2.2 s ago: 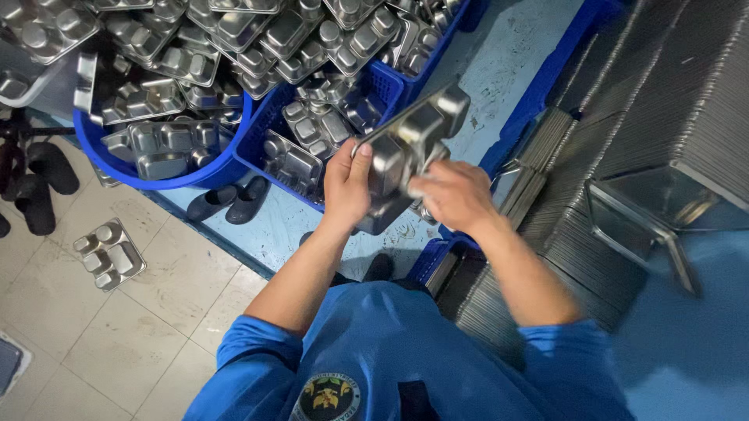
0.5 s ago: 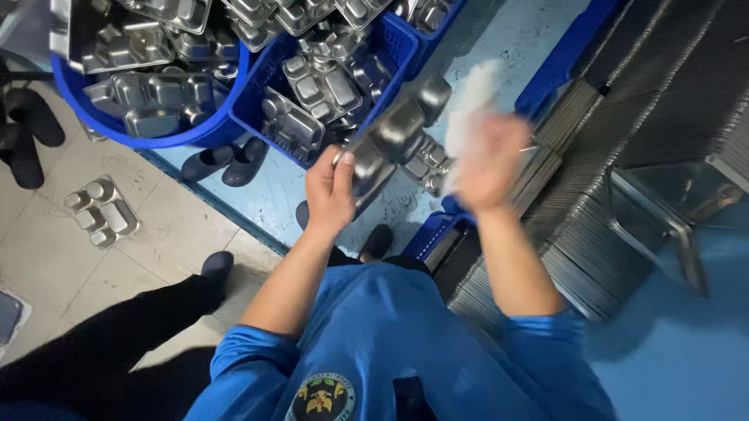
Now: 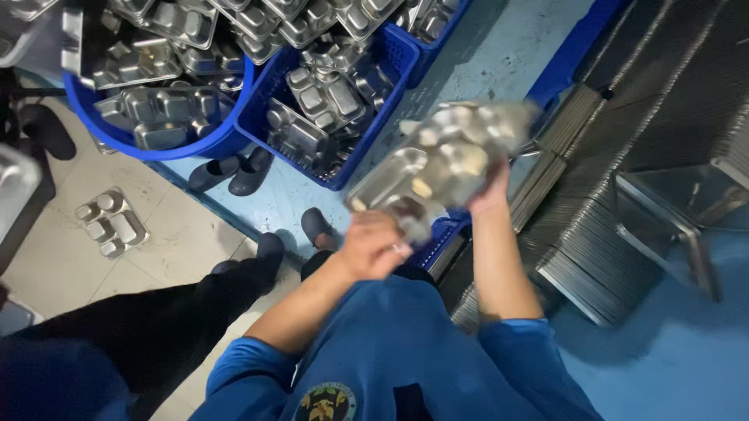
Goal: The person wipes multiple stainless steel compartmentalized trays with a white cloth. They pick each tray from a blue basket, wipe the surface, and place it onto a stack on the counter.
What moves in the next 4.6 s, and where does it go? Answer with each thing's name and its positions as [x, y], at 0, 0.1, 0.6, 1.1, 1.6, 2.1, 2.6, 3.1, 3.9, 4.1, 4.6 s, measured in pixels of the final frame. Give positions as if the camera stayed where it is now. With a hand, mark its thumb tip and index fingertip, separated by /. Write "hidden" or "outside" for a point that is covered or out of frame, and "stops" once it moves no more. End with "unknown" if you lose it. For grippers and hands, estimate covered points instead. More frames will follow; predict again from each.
stainless steel compartment tray: [442, 166] [467, 179] [434, 177] [425, 194] [434, 137] [469, 147] [458, 171] [484, 177] [550, 193] [534, 189] [488, 150]
white cloth: [412, 126] [468, 96] [462, 128] [433, 129] [435, 184] [458, 205] [450, 232] [509, 209] [616, 185] [596, 171] [582, 194]
left hand: [405, 247]/[396, 245] [418, 270]/[410, 260] [433, 157]/[431, 133] [419, 165]/[441, 141] [434, 156]/[424, 98] [465, 176]/[465, 115] [448, 162]/[458, 134] [458, 188]/[485, 167] [475, 281]/[534, 207] [459, 279]/[532, 213] [399, 176]/[431, 140]
right hand: [487, 142]/[468, 129] [509, 138]/[491, 116] [456, 166]/[473, 123] [440, 163]/[457, 122] [407, 231]/[433, 176] [430, 225]/[455, 193] [438, 240]/[460, 218] [481, 224]/[507, 194] [634, 223]/[616, 172] [573, 193]/[598, 174] [560, 193]/[531, 173]

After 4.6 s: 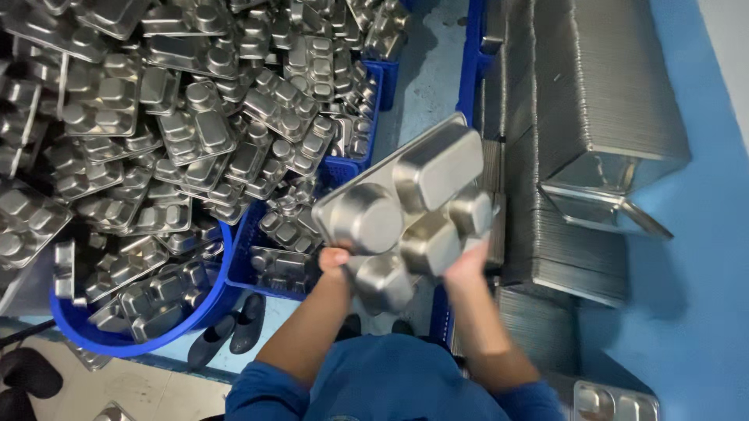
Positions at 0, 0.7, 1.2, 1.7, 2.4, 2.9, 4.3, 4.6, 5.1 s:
stainless steel compartment tray: [410, 213] [443, 199] [384, 205] [367, 188] [427, 226] [477, 253] [482, 257] [475, 240] [455, 255]
white cloth: [492, 221] [493, 247] [434, 244] [321, 208] [475, 243] [536, 296] [457, 311] [449, 263] [491, 260]
left hand: [346, 259]/[362, 221] [397, 254]/[380, 191] [323, 237]/[330, 219] [290, 215]/[302, 194] [356, 237]/[370, 203] [423, 245]/[448, 220] [452, 264]/[455, 251] [426, 236]/[450, 230] [451, 262]/[460, 237]
right hand: [479, 226]/[452, 218] [468, 244]/[471, 230] [418, 249]/[429, 233] [334, 228]/[302, 189] [458, 255]/[470, 242] [508, 313]/[525, 299] [475, 314]/[441, 281] [442, 311]/[459, 267] [508, 298]/[505, 277]

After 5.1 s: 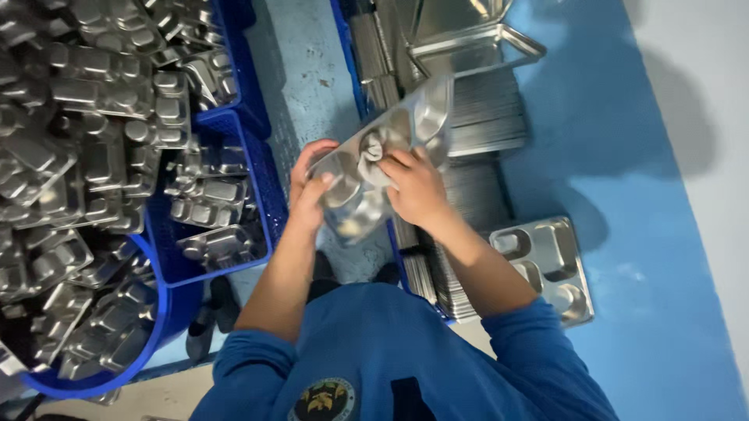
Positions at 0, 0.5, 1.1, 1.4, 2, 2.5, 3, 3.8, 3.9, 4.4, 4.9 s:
stainless steel compartment tray: [380, 158] [386, 142] [394, 125] [415, 146] [477, 151] [507, 244] [545, 254] [545, 254] hidden hidden hidden
white cloth: [377, 158] [440, 216] [444, 170] [484, 162] [447, 265] [535, 310] [489, 231] [177, 292] [155, 303] [89, 316] [17, 329]
left hand: [328, 183]/[334, 150] [324, 178]/[332, 138] [336, 175]/[347, 132] [365, 180]/[379, 136] [427, 183]/[434, 166] [492, 266]/[484, 233] [464, 217]/[473, 197] [152, 314]/[159, 304] [128, 325]/[137, 318] [80, 334]/[79, 325] [56, 337]/[70, 335]
right hand: [409, 187]/[396, 168] [440, 208]/[427, 189] [456, 189]/[449, 168] [473, 185]/[487, 161] [495, 243]/[481, 234] [560, 300]/[556, 299] [515, 244]/[505, 217] [198, 280]/[193, 281] [178, 282]/[176, 284] [87, 302]/[79, 303] [26, 338]/[17, 334]

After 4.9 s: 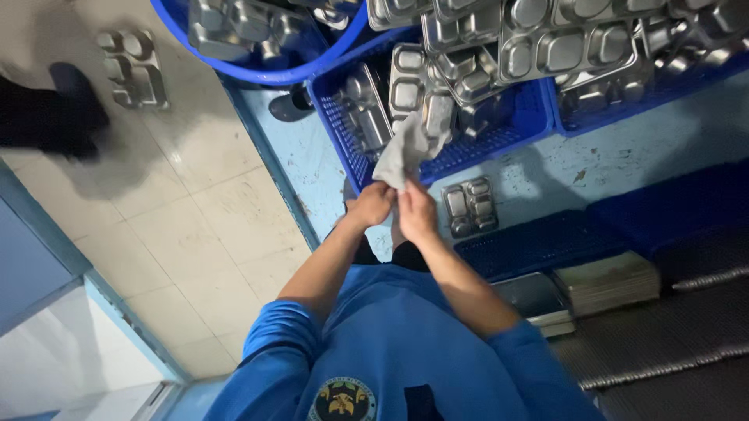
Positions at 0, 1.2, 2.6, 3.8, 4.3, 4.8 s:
white cloth: [403, 152] [444, 136] [427, 197] [432, 327] [483, 283] [473, 253]
left hand: [395, 187]/[391, 184] [387, 150]/[386, 149] [379, 196]/[378, 189] [303, 313]/[295, 267] [401, 252]/[410, 247] [382, 234]/[387, 217]
right hand: [405, 188]/[405, 170] [498, 143]/[497, 138] [477, 179]/[460, 173] [599, 330]/[598, 307] [585, 293]/[588, 276] [550, 266]/[563, 249]

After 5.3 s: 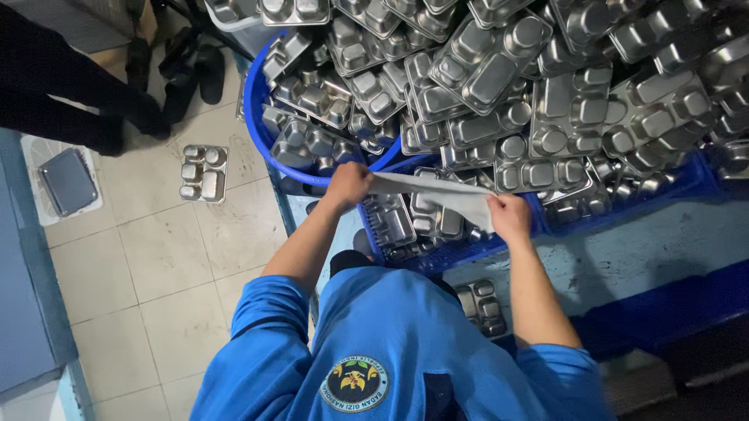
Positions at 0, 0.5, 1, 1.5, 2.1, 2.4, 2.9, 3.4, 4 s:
white cloth: [435, 193] [385, 161] [382, 112] [365, 119] [449, 133] [454, 152] [475, 180] [461, 164] [420, 181]
stainless steel compartment tray: [390, 220] [390, 220] [390, 220] [360, 130] [416, 167] [462, 159] [472, 148] [486, 149] [457, 126]
left hand: [372, 176]/[369, 176] [402, 189]/[400, 185] [360, 126]/[358, 119] [347, 133]/[348, 129] [403, 102]/[395, 120] [436, 116]/[447, 137] [449, 187]/[444, 184] [439, 177]/[448, 176] [404, 220]/[431, 141]
right hand: [484, 198]/[490, 207] [402, 162]/[404, 164] [378, 120]/[382, 116] [370, 107]/[378, 106] [460, 133]/[459, 128] [442, 178]/[450, 149] [467, 167]/[481, 152] [443, 180]/[473, 155] [403, 208]/[442, 152]

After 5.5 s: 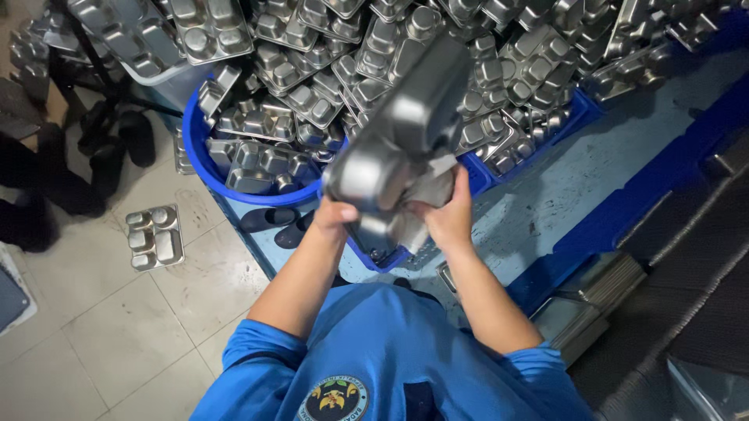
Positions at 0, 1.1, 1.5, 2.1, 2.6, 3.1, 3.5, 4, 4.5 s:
white cloth: [427, 199] [514, 136] [466, 129] [397, 243] [439, 201] [502, 166] [441, 194] [392, 211] [596, 247]
stainless steel compartment tray: [398, 140] [422, 183] [408, 167] [367, 119] [400, 120] [426, 138] [412, 151] [409, 133] [474, 139]
left hand: [348, 212]/[368, 142] [341, 259]/[392, 182] [362, 276]/[403, 187] [356, 217]/[352, 133] [383, 237]/[410, 187] [357, 189]/[362, 140] [350, 189]/[358, 146] [347, 186]/[351, 144] [376, 179]/[394, 149]
right hand: [404, 207]/[437, 165] [507, 133]/[521, 105] [453, 135]/[475, 107] [421, 168]/[428, 147] [444, 180]/[435, 168] [472, 168]/[490, 155] [432, 194]/[439, 177] [377, 261]/[396, 219] [589, 260]/[593, 227]

